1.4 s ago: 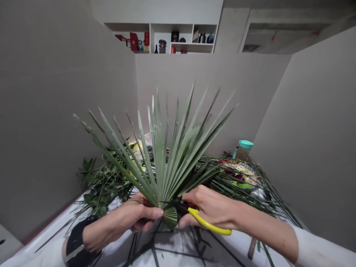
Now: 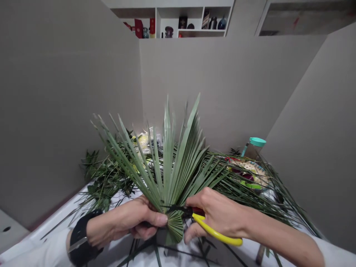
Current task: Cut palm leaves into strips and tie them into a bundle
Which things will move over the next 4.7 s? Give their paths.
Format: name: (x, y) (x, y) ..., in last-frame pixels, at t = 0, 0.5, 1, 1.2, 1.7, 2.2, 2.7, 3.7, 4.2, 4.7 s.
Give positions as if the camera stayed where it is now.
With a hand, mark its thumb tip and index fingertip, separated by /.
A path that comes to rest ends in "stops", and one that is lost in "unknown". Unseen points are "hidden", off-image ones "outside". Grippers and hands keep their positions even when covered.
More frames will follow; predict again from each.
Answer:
fan palm leaf with long stem: (167, 185) (168, 187) (165, 192) (163, 191) (162, 195) (163, 195) (176, 201) (212, 217) (194, 197) (180, 183)
scissors with yellow and red handles: (197, 217) (197, 218) (196, 216) (191, 214) (190, 216) (205, 235) (215, 245) (271, 256) (237, 250) (220, 235)
left hand: (170, 223)/(155, 224) (173, 226)/(161, 227) (172, 215)/(146, 247) (169, 220)/(147, 242) (159, 237)/(155, 251) (153, 239)/(159, 239) unknown
right hand: (181, 246)/(199, 222) (177, 235)/(200, 228) (185, 249)/(195, 221) (178, 246)/(191, 221) (175, 240)/(198, 223) (185, 254)/(207, 245) outside/(213, 256) outside (219, 266)/(224, 255) (200, 239)/(217, 245)

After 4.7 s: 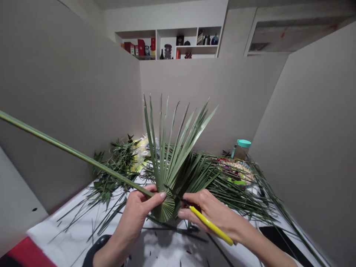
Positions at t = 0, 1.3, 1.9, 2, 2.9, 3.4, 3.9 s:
scissors with yellow and red handles: (195, 211) (195, 213) (193, 221) (191, 222) (188, 214) (190, 214) (200, 210)
left hand: (167, 192)/(170, 192) (166, 193)/(167, 196) (166, 193)/(167, 195) stops
right hand: (178, 212)/(192, 219) (178, 215)/(188, 227) (178, 219)/(188, 223) (177, 221)/(185, 222) (166, 213)/(189, 227) (172, 216)/(194, 225) (185, 212)/(200, 228)

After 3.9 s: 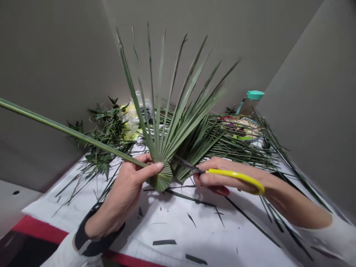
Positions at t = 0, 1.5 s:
scissors with yellow and red handles: (211, 172) (190, 182)
left hand: (166, 163)/(166, 163) (163, 167)/(158, 180)
right hand: (194, 178)/(211, 189) (166, 191)/(181, 189)

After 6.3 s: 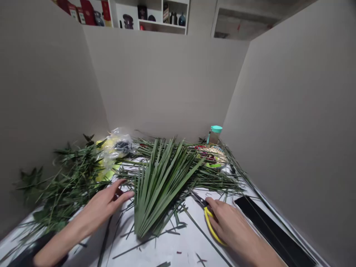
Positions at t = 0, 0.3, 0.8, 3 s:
scissors with yellow and red handles: (208, 212) (211, 209) (215, 209) (215, 209)
bunch of cut palm blades: (159, 187) (159, 187) (164, 186) (183, 151)
left hand: (131, 191)/(126, 182) (150, 181)/(141, 169) (153, 183)/(148, 172) (162, 158)/(165, 146)
right hand: (214, 213)/(208, 208) (222, 213)/(212, 204) (183, 219)/(175, 216) (159, 221)/(159, 214)

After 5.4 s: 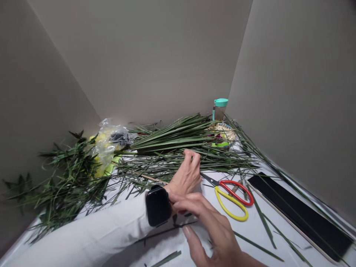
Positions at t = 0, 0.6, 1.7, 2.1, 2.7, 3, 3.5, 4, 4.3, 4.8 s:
bunch of cut palm blades: (172, 136) (172, 136) (172, 136) (180, 130) (175, 128) stops
right hand: (192, 223)/(175, 209) (197, 209)/(186, 209) (189, 214)/(181, 228) (180, 213)/(180, 224) (166, 144)/(165, 144) (156, 134)/(157, 127) (159, 137)/(161, 131) (159, 138)/(161, 133) (158, 138)/(160, 132) (154, 142)/(155, 136)

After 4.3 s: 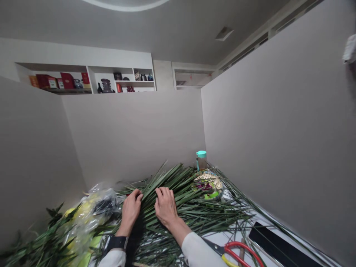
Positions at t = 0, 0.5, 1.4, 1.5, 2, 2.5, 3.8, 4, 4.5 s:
small section of palm blades: hidden (154, 187) (143, 189) (142, 188) (141, 189) (142, 183) (17, 177) (85, 168) (138, 166)
left hand: (146, 194)/(143, 192) (147, 196)/(144, 194) (135, 204)/(132, 200) (136, 205)/(132, 201) (138, 200)/(135, 195) (134, 198)/(131, 195) (60, 183)/(60, 181) (102, 172)/(102, 179) (133, 177)/(129, 178)
right hand: (153, 198)/(155, 190) (149, 204)/(150, 196) (148, 207)/(148, 197) (148, 207)/(148, 197) (140, 207)/(140, 192) (141, 209)/(140, 199) (149, 194)/(153, 181) (145, 179)/(139, 183) (136, 183)/(134, 180)

